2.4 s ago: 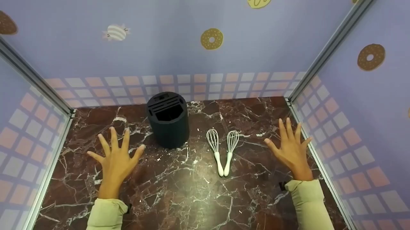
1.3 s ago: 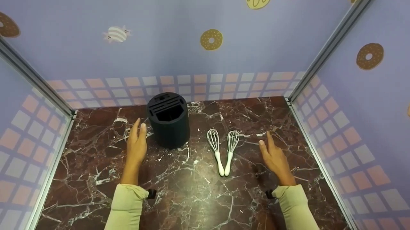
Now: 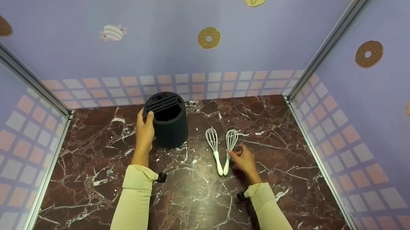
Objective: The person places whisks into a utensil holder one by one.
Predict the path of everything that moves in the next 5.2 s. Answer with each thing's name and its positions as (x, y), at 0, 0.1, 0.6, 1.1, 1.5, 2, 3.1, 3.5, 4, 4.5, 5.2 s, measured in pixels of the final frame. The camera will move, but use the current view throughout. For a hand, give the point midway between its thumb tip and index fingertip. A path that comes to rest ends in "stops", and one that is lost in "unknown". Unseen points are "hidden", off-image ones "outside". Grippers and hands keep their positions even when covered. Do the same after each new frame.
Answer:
black cylindrical utensil holder: (167, 121) (167, 121) (174, 122) (179, 123) stops
white whisk: (229, 151) (229, 151) (230, 152) (231, 149) (231, 144) (226, 136) (204, 106) (194, 95) (181, 95) (177, 104) (177, 110)
left hand: (146, 106) (146, 106) (153, 107) (158, 108) stops
right hand: (231, 145) (228, 147) (226, 151) (227, 148) (227, 142) (222, 134) (200, 105) (189, 94) (178, 93) (175, 101) (172, 103)

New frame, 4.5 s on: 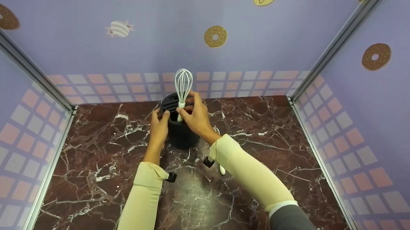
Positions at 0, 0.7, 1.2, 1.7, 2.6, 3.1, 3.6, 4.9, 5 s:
white whisk: (182, 102) (181, 108) (180, 109) (176, 113) stops
white whisk: (222, 168) (222, 168) (222, 168) (222, 168) (222, 168) (222, 168) (222, 168) (218, 151) (218, 151)
right hand: (180, 99) (177, 101) (175, 102) (179, 102) (178, 106) (203, 106) (218, 119) (216, 145) (215, 146)

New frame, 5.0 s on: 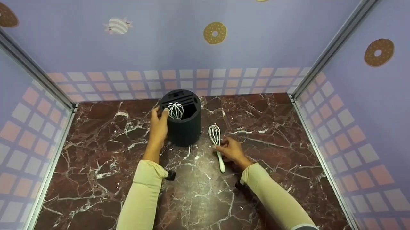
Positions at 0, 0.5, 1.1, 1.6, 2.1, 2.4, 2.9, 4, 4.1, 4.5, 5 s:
white whisk: (218, 148) (217, 148) (219, 147) (218, 136) (211, 122) (207, 113) (201, 100) (194, 92) (193, 94) (193, 97) (192, 101)
right hand: (215, 143) (215, 146) (216, 145) (215, 134) (209, 119) (204, 109) (198, 96) (192, 88) (192, 88) stops

